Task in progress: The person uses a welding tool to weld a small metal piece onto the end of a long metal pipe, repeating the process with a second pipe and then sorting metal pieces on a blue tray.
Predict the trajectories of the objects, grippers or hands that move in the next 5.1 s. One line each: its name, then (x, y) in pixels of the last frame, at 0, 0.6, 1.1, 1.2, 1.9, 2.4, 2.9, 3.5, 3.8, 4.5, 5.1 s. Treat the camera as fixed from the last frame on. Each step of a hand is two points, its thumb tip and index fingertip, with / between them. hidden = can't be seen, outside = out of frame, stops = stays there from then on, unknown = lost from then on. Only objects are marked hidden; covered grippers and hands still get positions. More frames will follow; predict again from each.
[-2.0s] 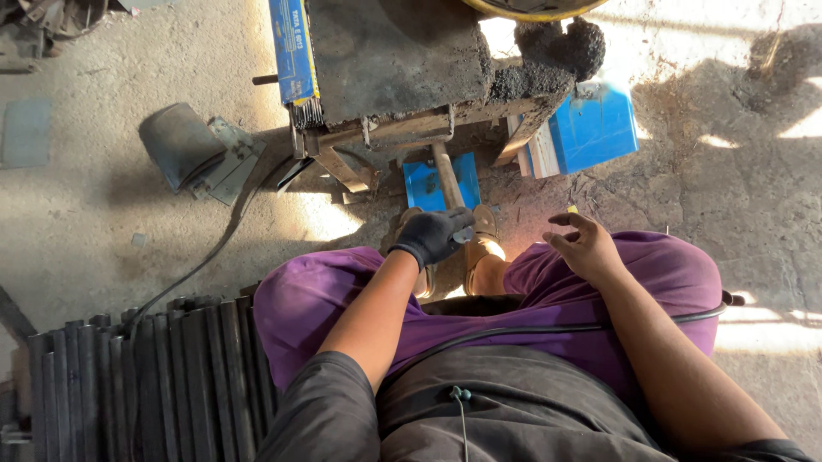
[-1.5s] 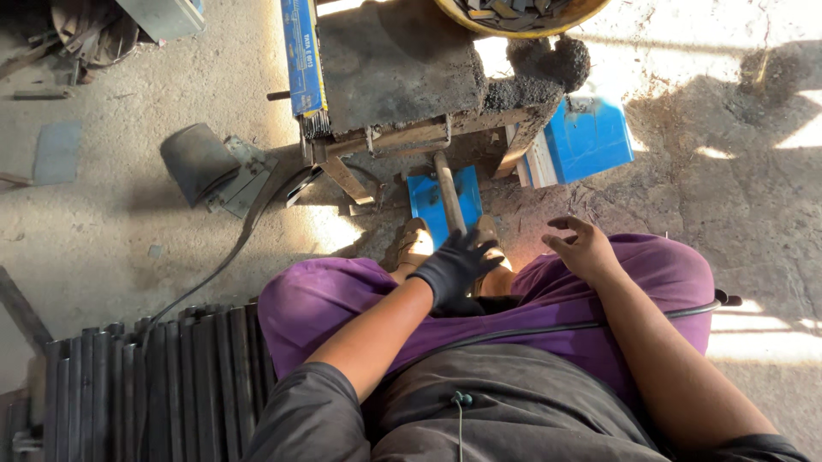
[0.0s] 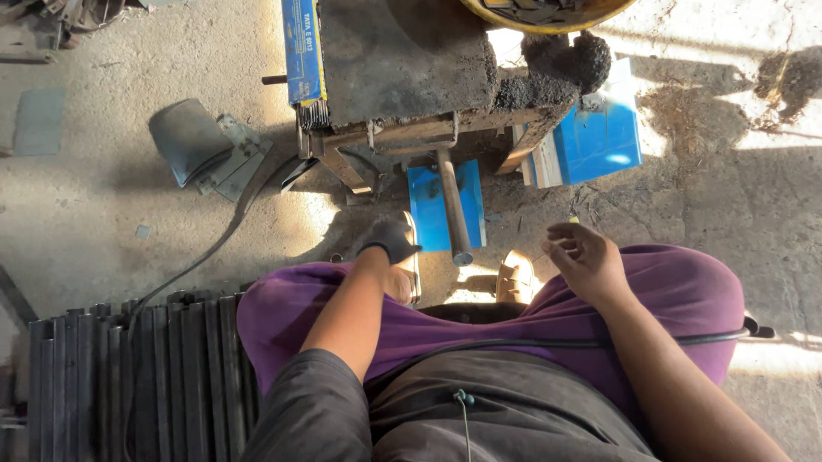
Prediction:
metal pipe with blue blade attached: (450, 195) (451, 188) (454, 204) (448, 203) (416, 108) (409, 79) stops
small flat metal piece: hidden hidden hidden hidden hidden hidden hidden hidden hidden (457, 168) (419, 170)
left hand: (422, 246)/(414, 227) (466, 230)/(472, 227) (459, 161)/(454, 142) (449, 132)/(442, 104) (433, 54)/(452, 7) (422, 43)/outside (349, 116)/(345, 115) (387, 115)/(381, 101) (390, 125)/(383, 111) (439, 164)/(444, 165) (425, 186)/(424, 183)
right hand: (548, 245)/(552, 231) (555, 246)/(558, 232) (620, 216)/(625, 206) (627, 214)/(634, 204) (585, 204)/(590, 187) (591, 210)/(589, 195) (567, 88)/(571, 80) (521, 10)/outside (516, 1)/outside (479, 169)/(487, 141) (733, 307)/(738, 307)

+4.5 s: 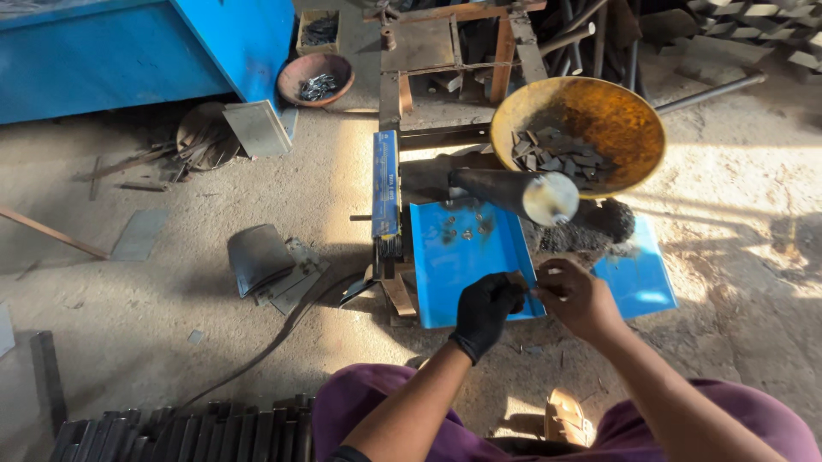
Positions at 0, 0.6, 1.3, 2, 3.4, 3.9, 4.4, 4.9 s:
small flat metal piece: (529, 290) (493, 290) (485, 300) (482, 269) hidden hidden hidden (454, 210)
welding electrode holder with cable: hidden hidden outside (615, 266) (589, 259) (587, 217) (573, 231) (559, 226)
left hand: (519, 285)/(520, 286) (498, 304)/(497, 301) (491, 314)/(492, 316) (487, 284)/(477, 293) (485, 199)/(471, 205) (486, 204)/(475, 209) (472, 216)/(467, 220) (461, 215)/(445, 212)
right hand: (547, 292)/(552, 269) outside outside/(804, 258) (582, 295)/(611, 243) (584, 229)/(559, 226) (579, 229)/(558, 223) (562, 231)/(550, 228) (512, 262)/(544, 222)

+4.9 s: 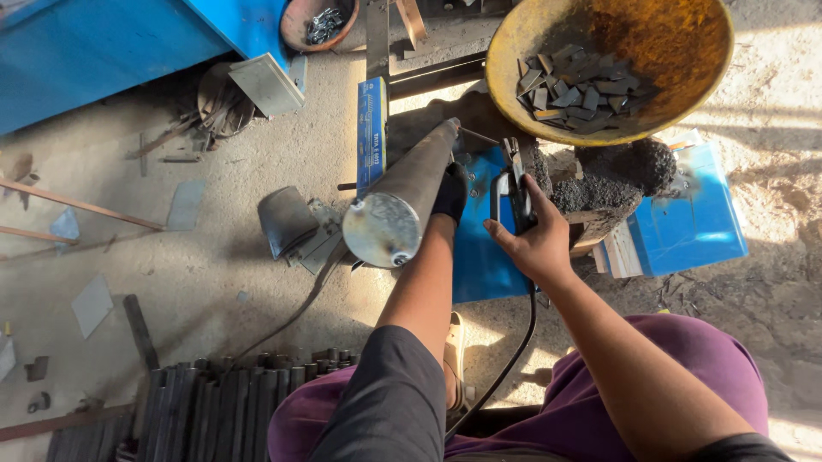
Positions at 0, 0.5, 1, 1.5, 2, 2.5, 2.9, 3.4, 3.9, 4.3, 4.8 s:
metal pipe with blue blade attached: (424, 167) (424, 167) (424, 167) (424, 167) (424, 167) (424, 167) (424, 167) (424, 167) (424, 167) (424, 167) (446, 213)
welding electrode holder with cable: (516, 193) (520, 193) (521, 192) (538, 193) (526, 210) (526, 213) (526, 211) (538, 200) (560, 199) (575, 193) (539, 196)
left hand: (459, 160)/(445, 156) (459, 161)/(447, 155) (459, 163)/(451, 153) (456, 161)/(447, 160) (457, 163)/(447, 158) (457, 164)/(454, 168) (457, 165)/(449, 164) (454, 167)/(449, 170) (452, 168)/(447, 168) (442, 170)/(438, 162) (448, 174)/(449, 141)
right hand: (486, 224)/(530, 174) (488, 228)/(532, 177) (491, 223)/(531, 180) (533, 199)/(534, 189) (536, 200)/(522, 209) (536, 201)/(521, 212) (533, 199)/(520, 210) (540, 199)/(534, 192) (574, 195)/(560, 196) (589, 186)/(573, 188) (519, 222)/(553, 188)

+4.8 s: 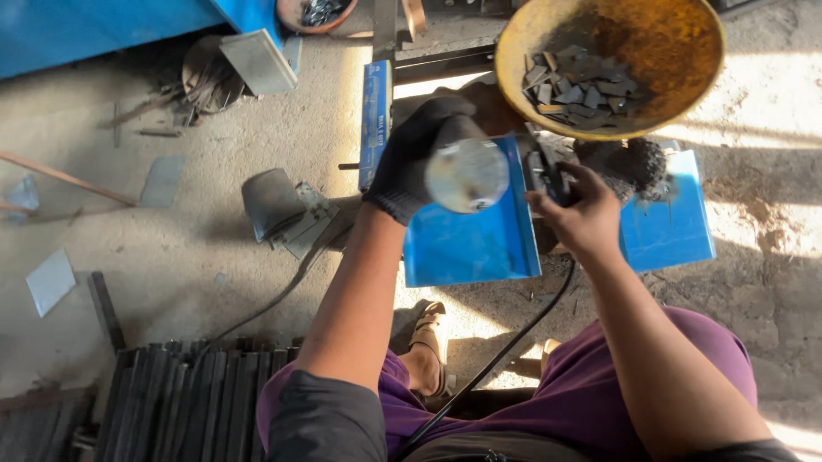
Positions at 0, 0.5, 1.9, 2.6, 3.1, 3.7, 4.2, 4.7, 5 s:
metal pipe with blue blade attached: (465, 173) (470, 129) (465, 126) stops
welding electrode holder with cable: (548, 173) (529, 176) (523, 171) (532, 178) (510, 179) (511, 179) (511, 179) (540, 170) (540, 173)
right hand: (529, 197)/(562, 167) (508, 205)/(539, 171) (496, 210)/(533, 169) (527, 179)/(528, 182) (491, 219)/(521, 177) (491, 219)/(521, 175) (491, 219)/(522, 177) (525, 182)/(542, 172) (541, 174)/(534, 177)

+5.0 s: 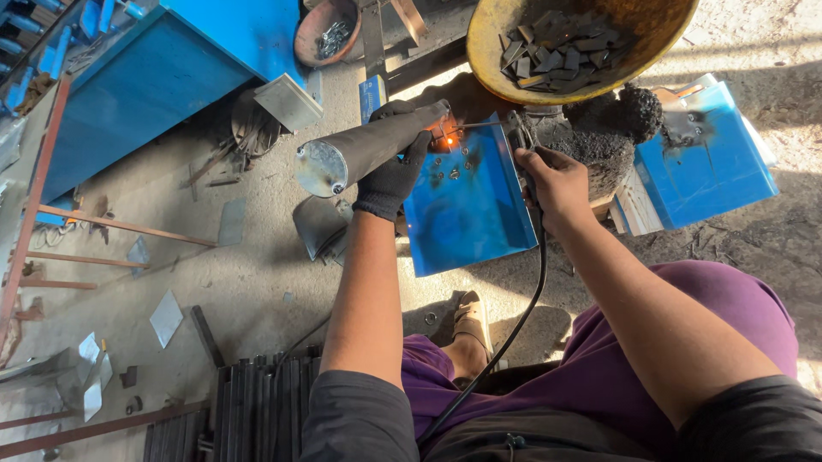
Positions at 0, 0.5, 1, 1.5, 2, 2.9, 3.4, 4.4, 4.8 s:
welding electrode holder with cable: (523, 151) (516, 154) (512, 156) (514, 153) (515, 148) (503, 155) (502, 159) (517, 138) (510, 157)
right hand: (522, 153)/(520, 156) (518, 148)/(511, 162) (516, 148)/(509, 163) (513, 149)/(512, 155) (500, 177)/(529, 144) (488, 190)/(514, 152) (485, 201)/(507, 157) (497, 184)/(529, 135) (499, 200)/(529, 151)

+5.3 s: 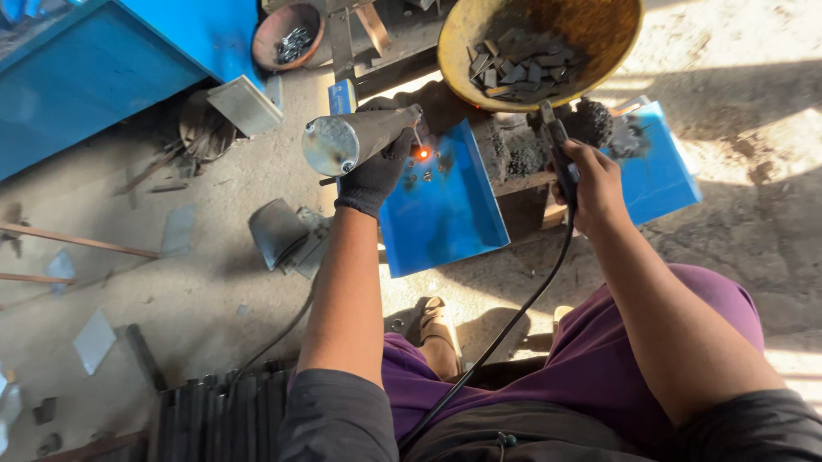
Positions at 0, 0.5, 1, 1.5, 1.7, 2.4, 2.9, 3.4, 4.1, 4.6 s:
metal pipe with blue blade attached: (392, 131) (408, 141) (426, 139) outside outside stops
welding electrode holder with cable: (559, 151) (708, 200) outside (762, 435) (769, 434) (808, 451) outside outside stops
blue metal tray blade: (651, 164) (651, 164) (651, 164) (651, 164) (651, 164) (651, 164) (651, 164) (651, 164) (656, 116) (676, 105)
left hand: (411, 132)/(399, 115) (406, 123)/(404, 101) (449, 40)/(427, 29) outside (739, 177)/(742, 144) (499, 250)/(507, 239) (552, 240)/(546, 249) (587, 208)/(589, 225) (612, 200)/(614, 220) (656, 204)/(642, 205)
right hand: (571, 146)/(558, 146) (756, 190)/(700, 191) outside (779, 444)/(738, 416) (783, 442)/(752, 426) outside/(813, 453) (806, 453)/outside (746, 443)/(775, 436) (747, 444)/(775, 440) (762, 449)/(795, 447)

